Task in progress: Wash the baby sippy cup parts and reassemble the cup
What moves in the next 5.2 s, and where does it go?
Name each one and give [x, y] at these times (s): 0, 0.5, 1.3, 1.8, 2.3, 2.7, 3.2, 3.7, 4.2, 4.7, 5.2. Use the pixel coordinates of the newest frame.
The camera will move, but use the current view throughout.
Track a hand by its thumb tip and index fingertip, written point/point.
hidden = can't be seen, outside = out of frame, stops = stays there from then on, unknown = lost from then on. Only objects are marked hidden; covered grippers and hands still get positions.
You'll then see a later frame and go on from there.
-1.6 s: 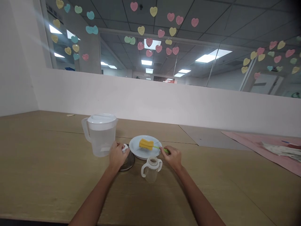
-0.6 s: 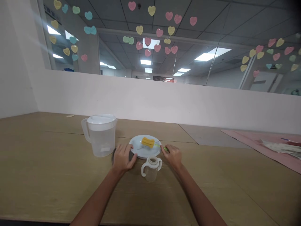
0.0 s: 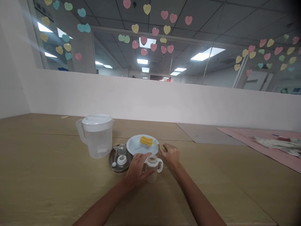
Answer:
yellow sponge brush with green handle: [153, 144] [157, 138] [146, 148] [166, 144] [162, 159] stops
clear sippy cup with white handles: [152, 168] [133, 149] [130, 146] [125, 144] [152, 168] [149, 168] stops
silicone nipple with weighted straw: [115, 156] [115, 156] [115, 156] [115, 156] [115, 156] [115, 156] [119, 150] [124, 143] [128, 136] [135, 147] [136, 147]
thin wire straw brush: hidden [145, 145] [145, 145] [145, 145] [145, 145] [145, 145] [145, 145] [146, 144] [141, 139] [133, 134] [130, 137]
left hand: [154, 170]/[152, 155] [138, 150]/[131, 141] [135, 151]/[143, 146] [130, 144]/[118, 135] [154, 174]/[150, 154] [136, 154]/[134, 145] [115, 155]/[117, 152] [115, 154]/[116, 151] [130, 138]/[131, 137] [136, 148]/[139, 146] [137, 148]/[140, 147]
right hand: [161, 145]/[164, 149] [167, 143]/[166, 148] [157, 149]/[159, 154] [172, 148]/[170, 151] [162, 156]/[162, 157] [163, 146]/[163, 150] [153, 142]/[154, 140] [156, 141]/[158, 138] [143, 134]/[142, 135] [153, 115]/[150, 132] [145, 117]/[146, 135]

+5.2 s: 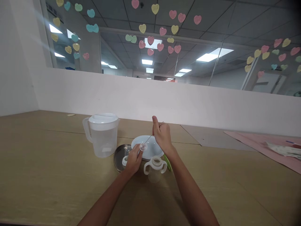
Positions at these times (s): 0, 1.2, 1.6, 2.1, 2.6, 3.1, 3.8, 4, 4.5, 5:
thin wire straw brush: [149, 139] hidden hidden hidden hidden hidden hidden hidden [162, 131] [153, 141]
right hand: [154, 117]/[154, 136] [138, 137]/[139, 136] [135, 141]/[136, 142] [136, 140]/[139, 142] [133, 140]/[138, 147] [136, 142]/[142, 148] [142, 139]/[143, 146] [145, 135]/[147, 146] [168, 123]/[171, 132] [157, 138]/[155, 137]

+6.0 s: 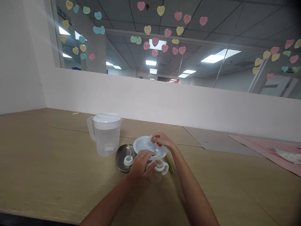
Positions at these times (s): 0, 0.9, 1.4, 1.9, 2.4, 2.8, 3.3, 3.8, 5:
white screw collar ring: [128, 161] [128, 161] [128, 161] [128, 161] [131, 151] [133, 145] [141, 143] [144, 144] [149, 143]
silicone nipple with weighted straw: [155, 143] [153, 139] [156, 147] [155, 153] [154, 163] stops
clear dome cap: [130, 151] [130, 151] [130, 151] [130, 151] [129, 146] [128, 143] [134, 145] hidden hidden
left hand: [154, 163]/[155, 156] [159, 168]/[155, 160] [157, 168]/[154, 159] [147, 157]/[149, 152] [131, 154]/[133, 150] [129, 144]/[129, 140] [136, 145]/[133, 139] [137, 146]/[140, 141] [141, 147]/[144, 145]
right hand: [152, 141]/[151, 141] [151, 136]/[149, 139] [153, 144]/[153, 144] [157, 157]/[156, 153] [163, 154]/[158, 152] [156, 148]/[157, 147] [138, 150]/[137, 141] [141, 152]/[140, 143] [147, 151]/[146, 143]

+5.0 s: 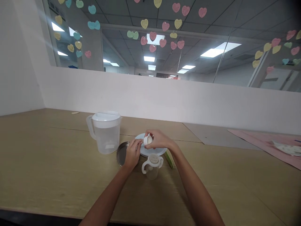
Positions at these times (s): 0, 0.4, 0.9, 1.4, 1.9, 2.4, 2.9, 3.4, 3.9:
white screw collar ring: [148, 140] [150, 143] [157, 146] [153, 154] stops
left hand: [141, 144]/[144, 142] [143, 145]/[145, 143] [156, 164]/[154, 152] [152, 161]/[152, 145] [152, 162]/[151, 142] [153, 162]/[151, 143] stops
right hand: [147, 148]/[146, 140] [149, 150]/[149, 143] [159, 154]/[151, 144] [156, 160]/[151, 152] [157, 151]/[150, 153] [159, 150]/[148, 151] [160, 148]/[150, 152] [156, 152]/[154, 150] [155, 159]/[152, 148]

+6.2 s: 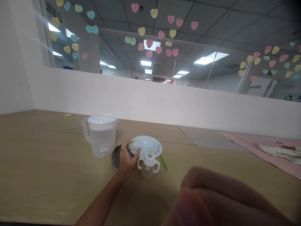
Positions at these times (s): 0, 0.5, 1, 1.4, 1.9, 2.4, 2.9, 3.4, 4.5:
clear dome cap: [133, 148] [142, 148] [147, 151] [150, 153] [150, 153] [150, 153] [153, 153] [166, 145] hidden
left hand: [138, 149]/[130, 141] [143, 154]/[138, 142] [149, 159]/[147, 145] [151, 160]/[150, 147] [151, 160]/[150, 147] [151, 163]/[148, 146] [154, 167]/[151, 148] stops

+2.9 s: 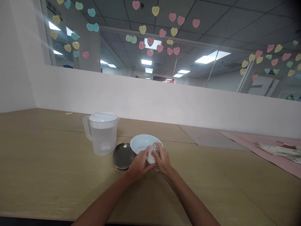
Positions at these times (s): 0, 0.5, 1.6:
clear dome cap: [154, 151] [166, 143] hidden
right hand: [153, 151]/[152, 146] [161, 147]/[168, 137] [158, 150]/[153, 152]

